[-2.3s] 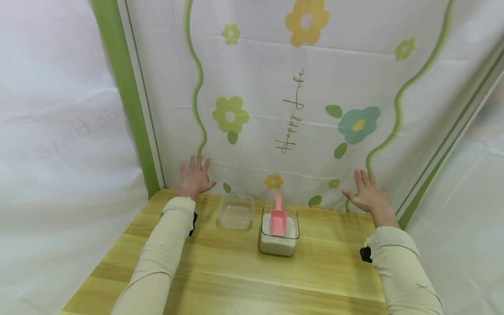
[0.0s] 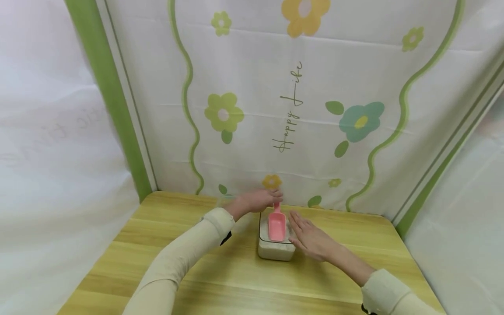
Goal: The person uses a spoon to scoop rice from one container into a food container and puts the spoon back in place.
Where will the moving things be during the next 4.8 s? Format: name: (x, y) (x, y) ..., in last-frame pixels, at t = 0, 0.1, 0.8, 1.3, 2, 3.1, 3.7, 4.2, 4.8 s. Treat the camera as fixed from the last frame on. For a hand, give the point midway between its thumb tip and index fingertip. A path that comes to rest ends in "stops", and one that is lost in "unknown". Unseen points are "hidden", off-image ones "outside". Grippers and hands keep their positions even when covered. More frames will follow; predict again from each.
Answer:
pink plastic scoop: (276, 222) (277, 223) (272, 219) (272, 217) (266, 210) (271, 219) (266, 225) (264, 226) (263, 220)
left hand: (277, 204) (278, 205) (265, 209) (257, 205) (258, 201) (265, 215) (254, 223) (252, 230) (248, 225)

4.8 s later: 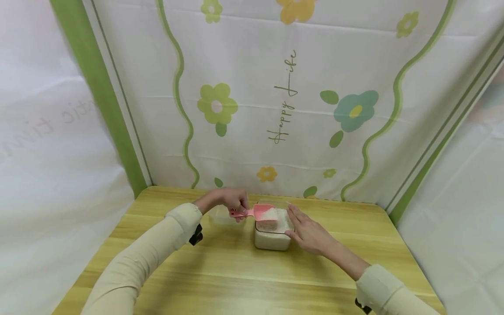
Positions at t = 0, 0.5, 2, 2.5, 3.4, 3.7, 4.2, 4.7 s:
pink plastic scoop: (259, 213) (253, 208) (218, 200) (213, 201) stops
left hand: (244, 218) (239, 216) (205, 209) (201, 211) (200, 211) stops

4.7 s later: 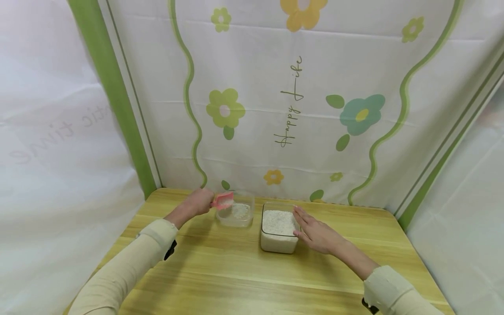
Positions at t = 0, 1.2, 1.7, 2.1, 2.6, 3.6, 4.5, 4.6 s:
pink plastic scoop: (220, 201) (231, 195) (249, 196) (262, 200) (275, 202) (273, 218) (266, 219) (265, 219)
left hand: (208, 208) (215, 201) (236, 200) (249, 199) (271, 204) (267, 213) (254, 222) (254, 222)

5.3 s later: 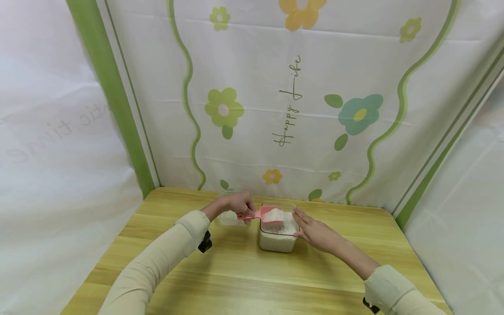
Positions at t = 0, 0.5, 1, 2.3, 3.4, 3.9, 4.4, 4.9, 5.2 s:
pink plastic scoop: (265, 215) (262, 210) (260, 207) (233, 202) (218, 204) stops
left hand: (252, 220) (251, 217) (247, 214) (221, 211) (208, 213) (205, 213) stops

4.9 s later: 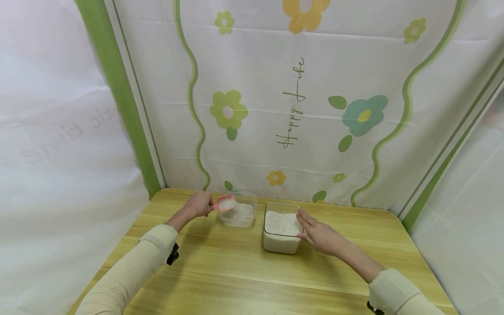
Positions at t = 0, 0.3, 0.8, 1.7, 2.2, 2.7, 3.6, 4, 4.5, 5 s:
pink plastic scoop: (221, 204) (221, 204) (222, 203) (224, 200) (229, 196) (238, 197) (268, 203) (278, 210) (278, 219) (281, 220)
left hand: (210, 213) (208, 213) (209, 212) (211, 208) (214, 206) (224, 205) (251, 205) (265, 210) (272, 213) (278, 217)

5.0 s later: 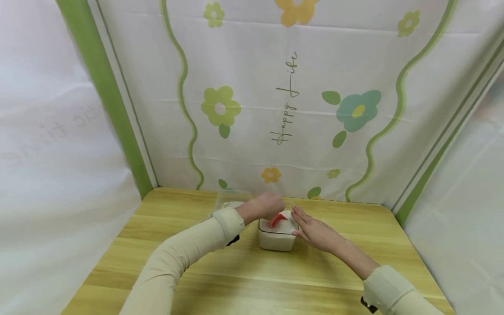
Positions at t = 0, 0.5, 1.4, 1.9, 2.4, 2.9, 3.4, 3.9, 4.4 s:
pink plastic scoop: (276, 219) (274, 217) (267, 219) (265, 218) (264, 211) (260, 207) (252, 201) (238, 200) (224, 201)
left hand: (273, 215) (266, 214) (259, 223) (254, 221) (252, 217) (247, 213) (238, 210) (225, 209) (212, 211)

